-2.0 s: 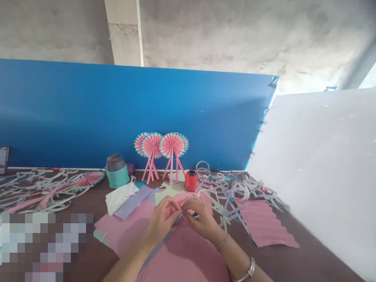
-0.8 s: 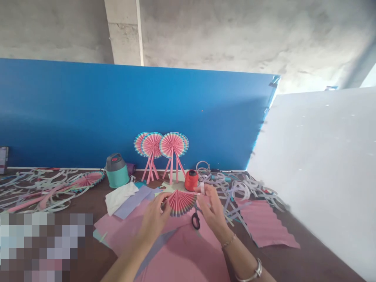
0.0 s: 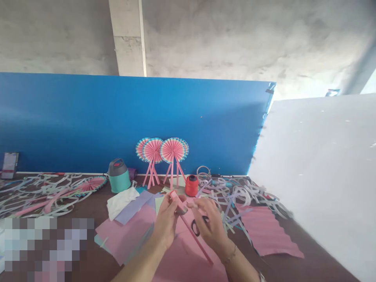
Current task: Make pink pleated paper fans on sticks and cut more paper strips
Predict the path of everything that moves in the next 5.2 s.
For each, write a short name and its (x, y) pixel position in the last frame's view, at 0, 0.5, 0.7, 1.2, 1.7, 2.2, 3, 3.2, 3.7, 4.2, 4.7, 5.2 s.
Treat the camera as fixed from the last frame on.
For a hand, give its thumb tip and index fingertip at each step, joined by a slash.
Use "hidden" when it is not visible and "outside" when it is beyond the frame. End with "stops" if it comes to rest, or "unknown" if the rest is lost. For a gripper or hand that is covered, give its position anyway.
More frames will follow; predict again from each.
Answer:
pink pleated paper fan with one stick: (179, 204) (181, 182) (179, 182) (182, 179) (183, 182) (185, 183) (185, 184) (186, 184) (185, 182) (186, 182) (184, 181) (184, 180)
white double-sided tape strip: (191, 204) (188, 183) (184, 185) (185, 183) (186, 183) (186, 185) (186, 185) (186, 185) (186, 182) (186, 181) (185, 180) (185, 179)
left hand: (179, 196)/(180, 197) (186, 184)/(186, 178) (183, 181)/(187, 183) (184, 182)/(185, 177) (184, 183)/(185, 178) (185, 184)/(187, 179) (186, 185)/(188, 181) (187, 184)/(187, 181) (180, 182)/(183, 181) (181, 184)/(183, 183) (179, 182)/(181, 180) (179, 181)/(181, 179)
right hand: (196, 209)/(190, 205) (190, 181)/(190, 190) (184, 183)/(186, 194) (185, 183)/(184, 190) (188, 182)/(187, 190) (188, 184)/(185, 190) (188, 184)/(187, 191) (189, 186)/(186, 192) (183, 187)/(180, 188) (187, 192)/(184, 190) (187, 185)/(187, 189) (192, 181)/(189, 187)

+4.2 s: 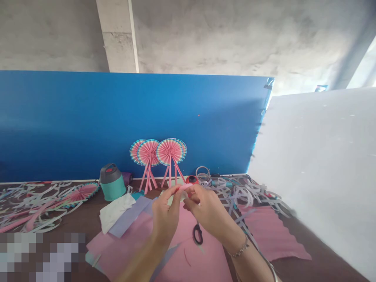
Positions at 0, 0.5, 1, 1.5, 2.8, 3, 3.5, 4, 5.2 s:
pink pleated paper fan with one stick: (185, 187) (183, 186) (183, 185) (185, 184) (188, 189) (187, 190) (188, 192) stops
white double-sided tape strip: (186, 186) (184, 185) (184, 184) (186, 183) (189, 189) (188, 190) (188, 194) stops
left hand: (180, 190)/(182, 188) (178, 187)/(180, 185) (178, 187)/(179, 184) (178, 185)/(180, 182) (183, 188)/(187, 183) (181, 187)/(185, 183) (180, 186)/(185, 185) (181, 184)/(185, 183) (178, 181)/(185, 182)
right hand: (187, 198)/(184, 196) (187, 191)/(187, 195) (192, 186)/(190, 193) (197, 186)/(193, 180) (200, 188)/(196, 182) (198, 188)/(201, 180) (197, 194)/(196, 196) (203, 182)/(194, 186) (198, 197)/(191, 183)

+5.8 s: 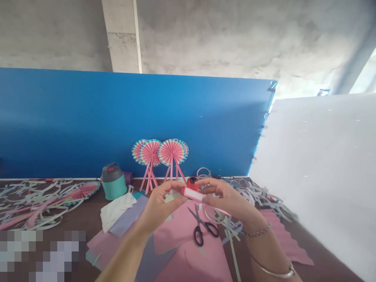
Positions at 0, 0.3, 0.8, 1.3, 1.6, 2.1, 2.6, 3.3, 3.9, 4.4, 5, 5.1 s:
pink pleated paper fan with one stick: (193, 194) (192, 193) (189, 187) (189, 188) (191, 190) (188, 195) (189, 198) stops
white double-sided tape strip: (194, 194) (191, 190) (190, 188) (189, 186) (192, 188) (190, 195) (191, 198) stops
left hand: (186, 196)/(186, 187) (185, 189)/(184, 187) (182, 184)/(181, 189) (182, 190)/(179, 188) (187, 195)/(186, 192) (190, 199)/(190, 196) (193, 203)/(192, 198) stops
right hand: (201, 198)/(195, 185) (200, 189)/(193, 185) (188, 206)/(190, 170) (209, 192)/(199, 187) (207, 189)/(199, 189) (194, 192)/(192, 199) (194, 196)/(194, 202) (196, 197)/(196, 205) (195, 199)/(195, 206) (197, 195)/(199, 205) stops

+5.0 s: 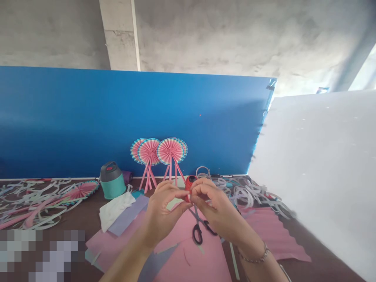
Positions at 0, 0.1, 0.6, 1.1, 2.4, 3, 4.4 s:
pink pleated paper fan with one stick: (188, 197) (188, 197) (187, 197) (189, 196) (167, 199) (162, 204) (162, 204)
black-handled scissors: (200, 223) (200, 223) (200, 223) (200, 223) (200, 223) (199, 225) (212, 208)
small pink paper sheet: (182, 226) (182, 226) (182, 226) (182, 226) (182, 226) (186, 222) (194, 216)
white double-sided tape strip: (190, 197) (190, 197) (189, 197) (196, 192) hidden hidden hidden
left hand: (192, 202)/(192, 198) (191, 202)/(192, 197) (192, 200)/(192, 197) (190, 200)/(190, 195) (162, 202)/(165, 202) (183, 237)/(178, 222) (209, 277)/(197, 237)
right hand: (194, 194)/(194, 204) (194, 193)/(195, 203) (191, 194)/(191, 203) (201, 185)/(201, 195) (232, 180)/(232, 179) (200, 232)/(199, 218) (209, 207)/(207, 209)

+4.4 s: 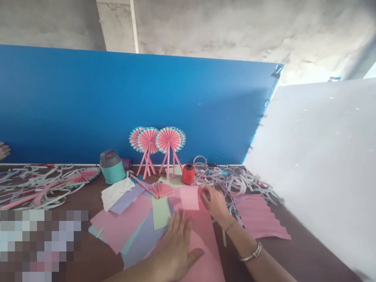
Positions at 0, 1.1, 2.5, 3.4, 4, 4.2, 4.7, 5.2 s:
small pink paper sheet: (189, 201) (179, 208) stops
left hand: (200, 250)/(192, 218) (160, 222)/(163, 228) (157, 219)/(156, 226) (157, 218)/(155, 226) (166, 223)/(172, 224) (161, 221)/(163, 232) (154, 231)/(161, 234) (154, 222)/(161, 227)
right hand: (204, 193)/(202, 195) (192, 221)/(190, 223) (198, 215)/(201, 219) (198, 215)/(200, 220) (196, 221)/(194, 225) (197, 222)/(196, 227) (195, 221)/(196, 224) (196, 213)/(194, 217)

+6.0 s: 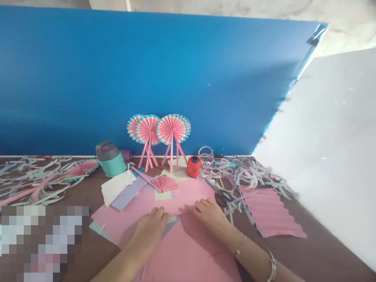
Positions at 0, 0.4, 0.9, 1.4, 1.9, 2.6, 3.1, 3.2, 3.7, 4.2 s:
left hand: (157, 225)/(169, 221) (158, 227)/(173, 215) (167, 221)/(175, 214) (162, 225)/(173, 219) (159, 223)/(168, 223) (158, 214)/(166, 217) (158, 222)/(175, 209) (162, 220)/(174, 212) (161, 218)/(171, 217) (165, 212)/(171, 215)
right hand: (198, 212)/(186, 208) (206, 214)/(200, 213) (191, 215)/(185, 213) (199, 215)/(196, 219) (203, 210)/(202, 214) (205, 204)/(201, 208) (201, 209)/(198, 210) (199, 209)/(199, 211) (202, 209)/(197, 212) (198, 209)/(198, 211)

